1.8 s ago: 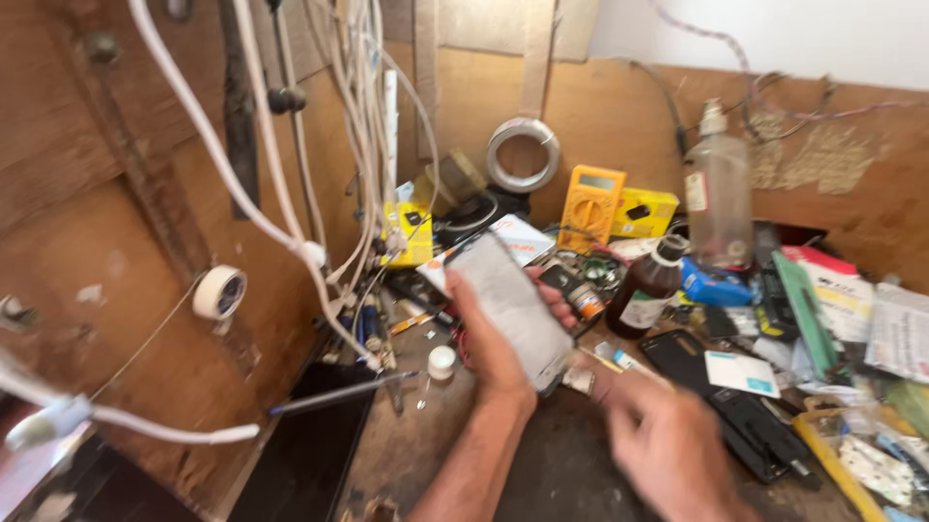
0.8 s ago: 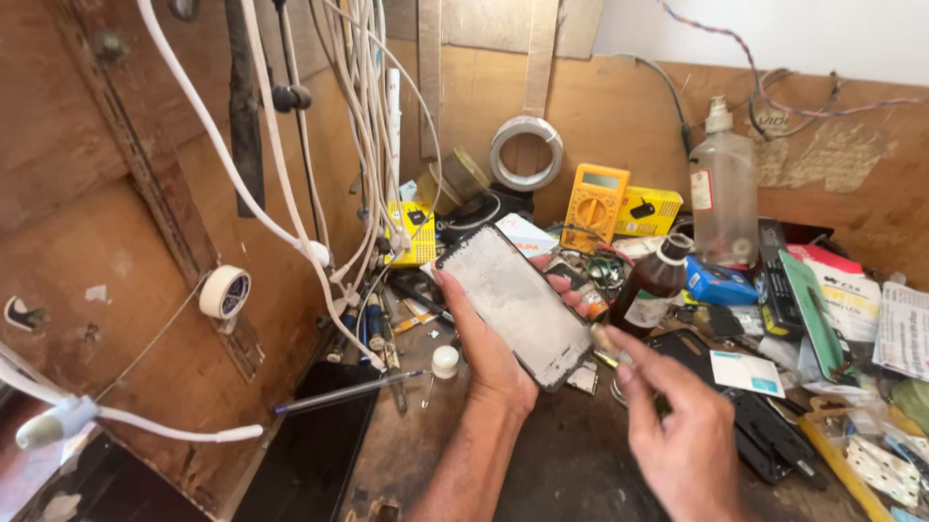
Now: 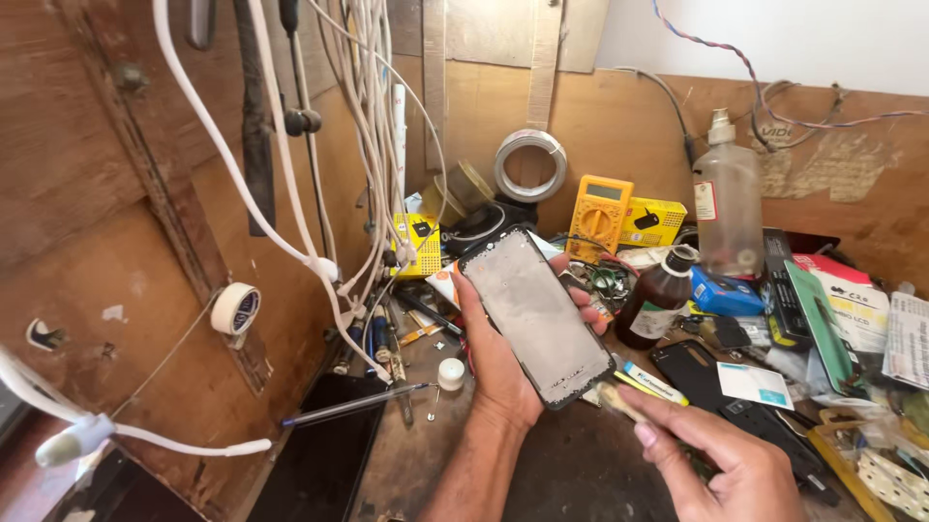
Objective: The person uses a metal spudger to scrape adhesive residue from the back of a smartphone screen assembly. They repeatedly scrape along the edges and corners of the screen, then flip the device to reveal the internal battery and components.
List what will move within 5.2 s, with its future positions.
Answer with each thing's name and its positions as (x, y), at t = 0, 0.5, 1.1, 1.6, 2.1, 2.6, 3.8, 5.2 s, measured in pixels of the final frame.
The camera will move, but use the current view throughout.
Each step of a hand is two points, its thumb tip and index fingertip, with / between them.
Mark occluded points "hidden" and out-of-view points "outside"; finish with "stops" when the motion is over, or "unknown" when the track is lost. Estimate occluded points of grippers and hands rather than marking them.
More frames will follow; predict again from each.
smartphone frame with grey plate: (534, 316) (533, 313) (523, 319) (522, 322) (522, 324) (521, 323) (514, 321) (514, 319)
green and white toothbrush: (671, 441) (652, 397) (651, 401) (664, 403) (640, 378) (653, 367) (721, 420) (721, 420)
curved metal tweezers: (629, 414) (629, 414) (629, 414) (629, 414) (629, 414) (629, 414) hidden (623, 383)
left hand: (451, 276)/(560, 259) (456, 273)/(556, 264) (445, 284)/(540, 267) (444, 285)/(536, 268) (449, 288)/(544, 270) (445, 287)/(540, 270) (445, 290)/(528, 282) (448, 283)/(533, 274)
right hand: (646, 438)/(637, 392) (640, 393)/(634, 358) (638, 388)/(631, 348) (647, 381)/(653, 347) (598, 373)/(600, 377) (634, 350)/(626, 354) (644, 381)/(633, 361) (604, 383)/(606, 367)

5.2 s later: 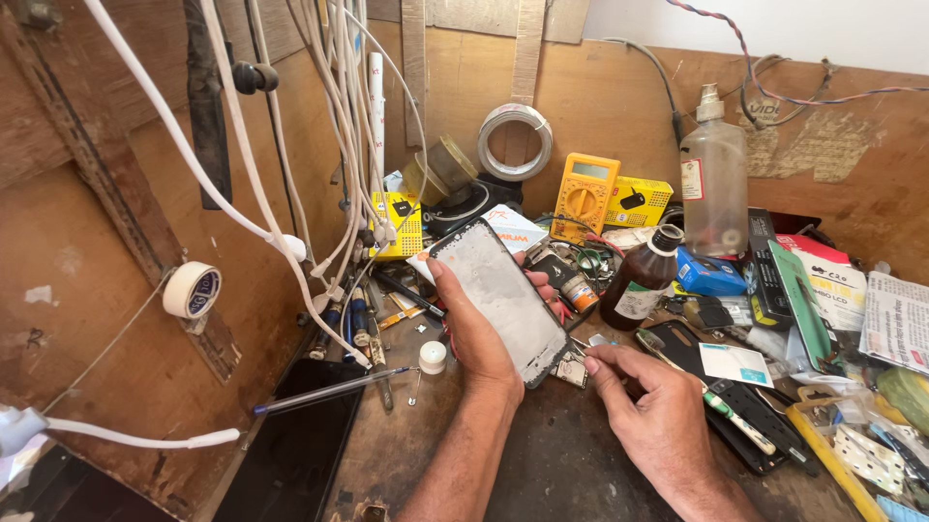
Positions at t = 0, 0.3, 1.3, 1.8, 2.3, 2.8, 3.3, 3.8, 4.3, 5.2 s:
smartphone frame with grey plate: (498, 303) (497, 306) (502, 307) (512, 316) (525, 318) (524, 314) (523, 318) (527, 322) (529, 326) (523, 318)
curved metal tweezers: (610, 367) (612, 363) (608, 360) (613, 363) (629, 329) (648, 364) (637, 381) (627, 383) (623, 377) (615, 391)
left hand: (428, 267)/(517, 257) (428, 269)/(516, 257) (428, 271)/(516, 269) (443, 268)/(528, 272) (445, 275)/(513, 266) (522, 272)/(534, 267) (525, 281)/(531, 274) stops
right hand: (591, 367)/(593, 351) (596, 358)/(599, 344) (592, 357)/(595, 344) (591, 350)/(597, 334) (613, 321)/(618, 311) (634, 363)/(634, 345) (627, 373)/(628, 354) (612, 373)/(611, 352) (613, 370)/(613, 351) (611, 395)/(609, 378)

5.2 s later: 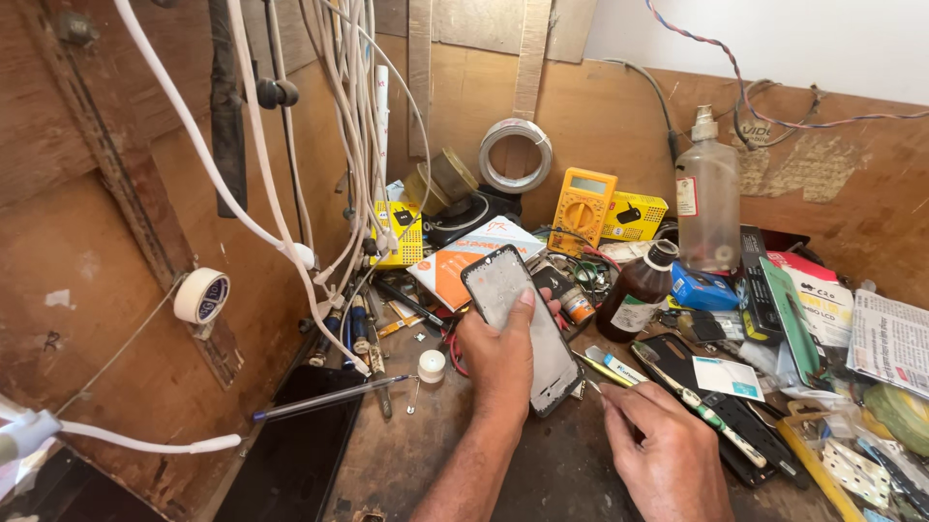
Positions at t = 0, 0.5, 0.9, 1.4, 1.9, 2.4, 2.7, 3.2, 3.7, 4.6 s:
curved metal tweezers: (613, 405) (609, 408) (598, 419) (590, 421) (581, 429) (590, 417) (600, 417) (586, 424) stops
left hand: (527, 294)/(535, 288) (529, 296)/(531, 286) (525, 294)/(532, 287) (519, 290)/(520, 279) stops
right hand: (608, 408)/(607, 391) (602, 410)/(600, 394) (592, 421)/(588, 404) (589, 429)/(584, 405) (582, 438)/(576, 419) (592, 431)/(587, 409) (597, 425)/(594, 403) (592, 434)/(583, 411) stops

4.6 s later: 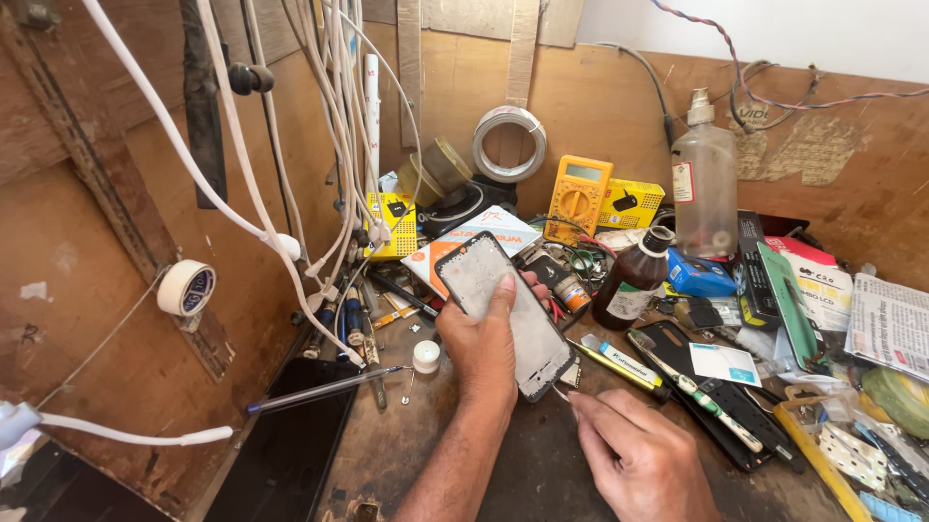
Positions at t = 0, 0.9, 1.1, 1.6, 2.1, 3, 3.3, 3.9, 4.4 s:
curved metal tweezers: (582, 412) (568, 427) (576, 418) (570, 417) (570, 418) (589, 410) (595, 409) stops
left hand: (508, 276)/(514, 270) (503, 275)/(505, 265) (497, 275)/(503, 265) (502, 272)/(507, 264) (505, 274)/(509, 265) (512, 277)/(513, 266) (506, 275)/(509, 265) (421, 267)/(505, 256) (426, 268)/(506, 246)
right hand: (581, 420)/(575, 399) (568, 435)/(561, 414) (579, 422)/(576, 401) (573, 426)/(566, 405) (573, 426)/(565, 403) (585, 412)/(581, 389) (591, 413)/(586, 389) (578, 407)/(578, 389) (578, 408)/(580, 392)

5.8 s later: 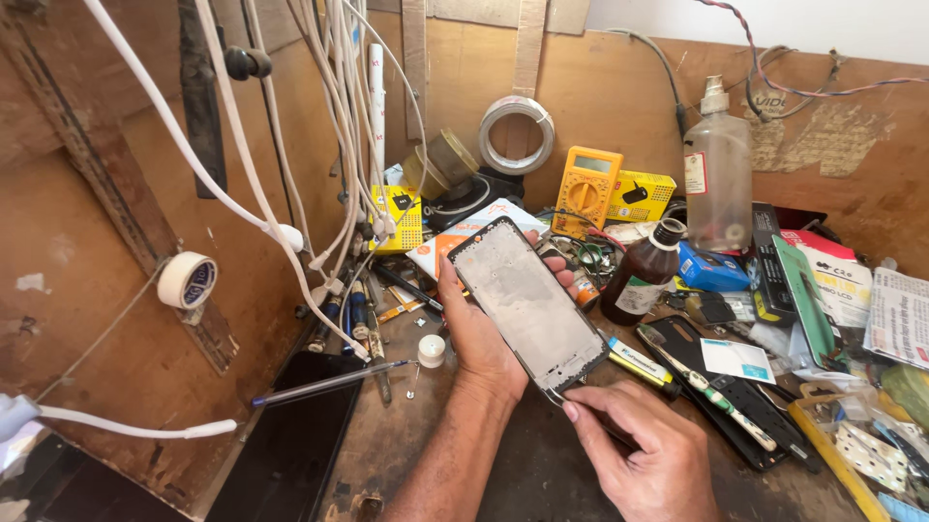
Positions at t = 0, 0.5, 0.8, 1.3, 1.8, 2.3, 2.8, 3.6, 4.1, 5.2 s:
smartphone frame with grey plate: (527, 307) (522, 304) (517, 305) (516, 304) (505, 306) stops
curved metal tweezers: (594, 418) (600, 421) (594, 421) (597, 413) (597, 412) (595, 413) (592, 416) (623, 405) (597, 412) (629, 366)
left hand: (436, 260)/(530, 236) (437, 257)/(527, 235) (436, 257)/(524, 237) (434, 259)/(519, 236) (421, 264)/(501, 244) (424, 262)/(505, 244) (427, 260)/(506, 243) (412, 267)/(499, 244) (420, 269)/(510, 254) (419, 262)/(508, 252)
right hand: (575, 410)/(577, 395) (584, 414)/(585, 401) (582, 413)/(581, 400) (581, 406)/(583, 392) (580, 404)/(586, 390) (578, 407)/(582, 392) (578, 409)/(577, 394) (596, 401)/(598, 386) (576, 405)/(574, 387) (607, 368)/(610, 372)

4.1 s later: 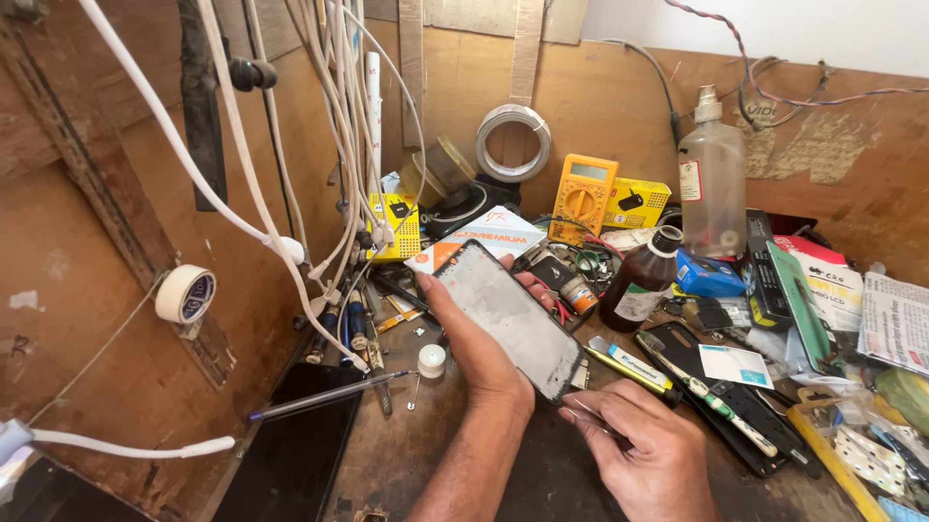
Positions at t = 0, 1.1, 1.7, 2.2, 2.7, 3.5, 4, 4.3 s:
smartphone frame with grey plate: (508, 319) (503, 317) (524, 319) (530, 326) (540, 335) (528, 337) stops
curved metal tweezers: (598, 422) (628, 374) (627, 385) (629, 389) (653, 353) (542, 294) (535, 295) (530, 297)
left hand: (417, 279)/(507, 263) (416, 272)/(505, 261) (425, 273)/(528, 253) (432, 276)/(536, 253) (463, 273)/(560, 265) (465, 287)/(520, 274) stops
right hand: (576, 415)/(574, 397) (606, 377)/(609, 380) (596, 367)/(588, 395) (598, 382)/(593, 403) (647, 355)/(635, 321) (521, 284)/(526, 270) (512, 287)/(515, 274) (505, 287)/(507, 277)

